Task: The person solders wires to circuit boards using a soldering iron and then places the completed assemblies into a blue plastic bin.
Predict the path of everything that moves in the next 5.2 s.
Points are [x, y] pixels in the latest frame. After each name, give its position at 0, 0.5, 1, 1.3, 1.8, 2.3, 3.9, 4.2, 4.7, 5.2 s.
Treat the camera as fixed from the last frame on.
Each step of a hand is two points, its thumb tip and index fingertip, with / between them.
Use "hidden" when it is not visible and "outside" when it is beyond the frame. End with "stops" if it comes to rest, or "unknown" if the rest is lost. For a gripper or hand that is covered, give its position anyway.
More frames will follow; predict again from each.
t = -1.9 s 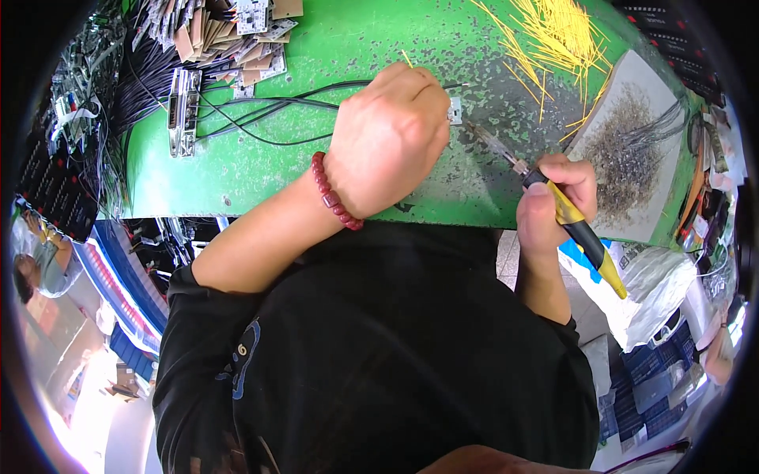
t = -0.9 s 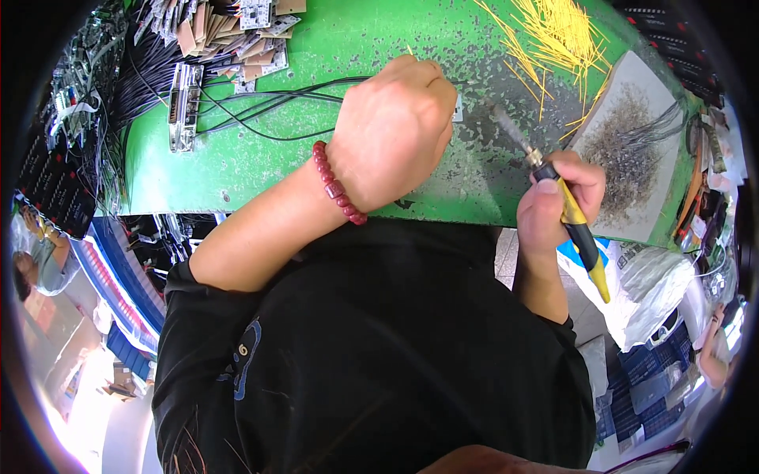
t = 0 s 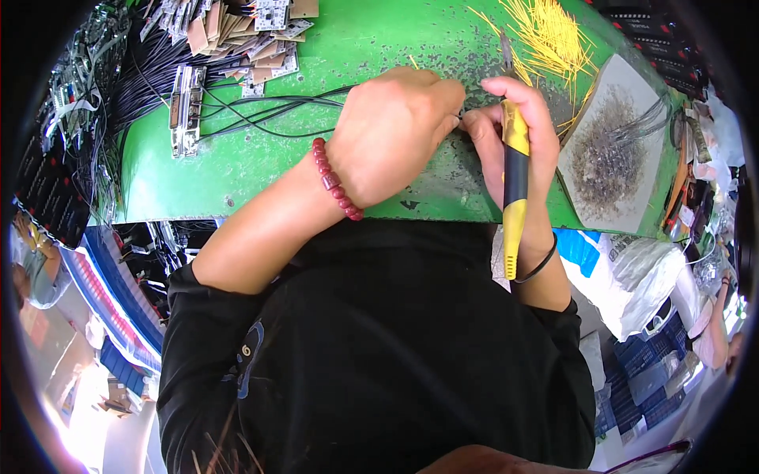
yellow and black soldering iron: [516, 148] [526, 148] [510, 151] [581, 184] [630, 233] [597, 221] [559, 195] [559, 196] [559, 191] [552, 188]
bunch of thin black wires: [291, 109] [291, 109] [289, 109] [289, 107] [268, 111] [279, 106] [290, 109] stops
left hand: [447, 119]/[441, 111] [446, 118]/[440, 112] [444, 118]/[437, 111] [446, 109]/[439, 108] [432, 112]/[424, 114] [434, 109]/[430, 112] [441, 108]/[432, 113] [436, 111]/[428, 113] [442, 104]/[426, 107] [444, 106]/[425, 108]
right hand: [472, 115]/[487, 84] [483, 115]/[503, 84] [467, 120]/[482, 86] [565, 154]/[559, 110] [623, 200]/[631, 197] [586, 197]/[590, 187] [526, 173]/[542, 158] [523, 173]/[544, 157] [520, 170]/[539, 157] [515, 168]/[536, 156]

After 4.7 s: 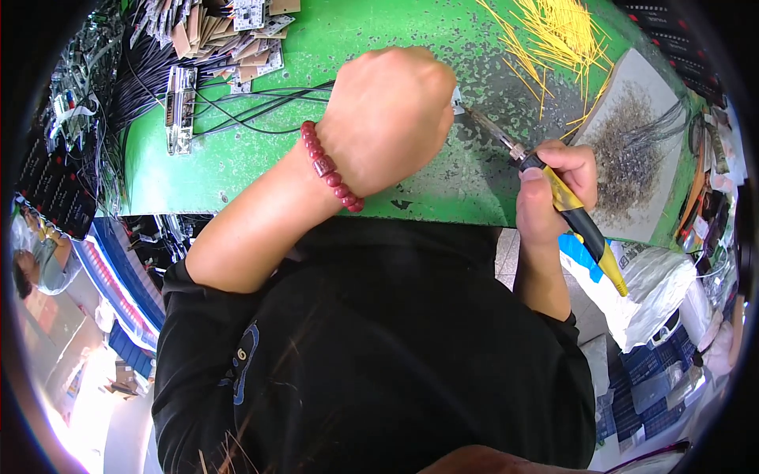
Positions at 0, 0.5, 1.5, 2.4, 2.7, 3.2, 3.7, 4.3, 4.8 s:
yellow and black soldering iron: [563, 197] [556, 193] [563, 189] [557, 151] [550, 151] [633, 147] [715, 188] [615, 266] outside
black plastic toy car shell: hidden hidden hidden hidden hidden hidden hidden [496, 10] outside
bunch of thin black wires: [282, 103] [279, 105] [260, 123] stops
left hand: [436, 98]/[419, 101] [439, 100]/[419, 102] [405, 122]/[392, 107] unknown
right hand: [521, 171]/[544, 158] [515, 169]/[540, 156] [559, 133]/[576, 103] [548, 119]/[558, 97] [538, 118]/[545, 94] [603, 76]/[606, 50] unknown

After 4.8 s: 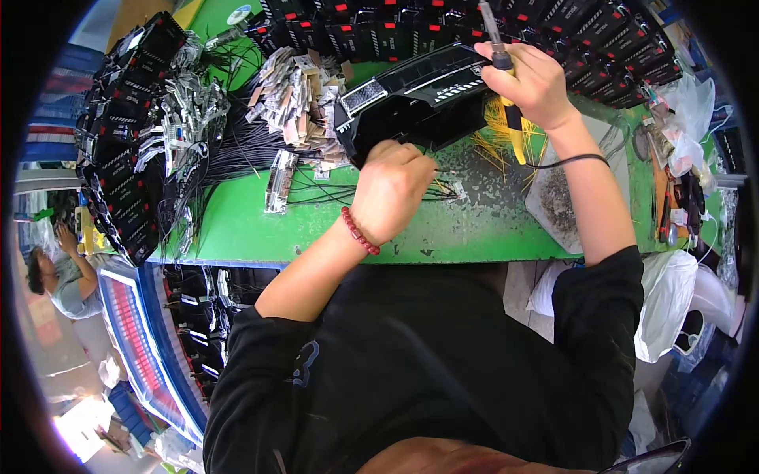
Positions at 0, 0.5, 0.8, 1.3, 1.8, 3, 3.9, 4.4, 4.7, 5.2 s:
yellow and black soldering iron: [505, 83] [506, 198] [506, 205] [511, 215] [514, 207] [513, 203] [515, 207] [503, 195] [502, 198] [482, 209]
black plastic toy car shell: [415, 104] [403, 133] stops
left hand: [428, 172]/[430, 166] [446, 184]/[445, 179] [453, 188]/[449, 183] [452, 181]/[446, 182] [452, 185]/[448, 181] [449, 188]/[448, 184] stops
right hand: [495, 73]/[494, 72] [474, 176]/[484, 161] [473, 185]/[487, 166] [470, 195]/[485, 180] [481, 188]/[495, 170] [477, 191]/[492, 169] [482, 189]/[493, 170] [464, 186]/[478, 159] [472, 190]/[473, 167] [462, 200]/[465, 174]

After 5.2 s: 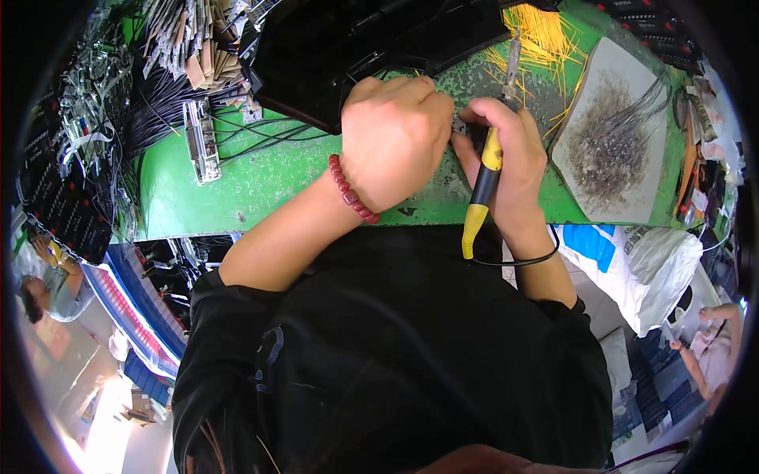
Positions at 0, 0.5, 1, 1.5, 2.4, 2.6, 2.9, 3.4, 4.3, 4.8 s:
yellow and black soldering iron: [491, 156] [495, 155] [636, 231] [622, 223] [557, 196] [556, 196] [562, 196] [562, 195] [563, 195] [554, 190]
right hand: [460, 136]/[469, 104] [468, 134]/[482, 102] [638, 207]/[638, 193] [611, 193]/[615, 188] [524, 167]/[534, 160] [528, 170]/[533, 161] [536, 173]/[544, 162] [534, 169]/[542, 161] [536, 173]/[546, 160] [519, 165]/[531, 155]

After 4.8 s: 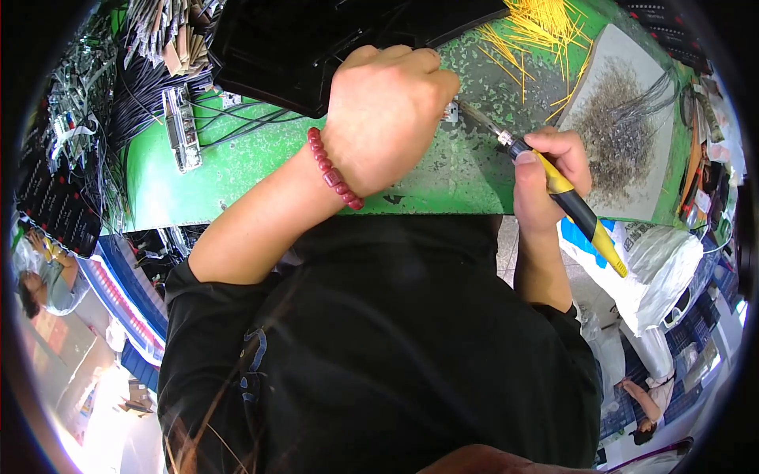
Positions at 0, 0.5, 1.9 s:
yellow and black soldering iron: [555, 181] [566, 194] [547, 201]
right hand: [516, 152]/[531, 142] [541, 171]/[566, 150] [509, 167]/[529, 157]

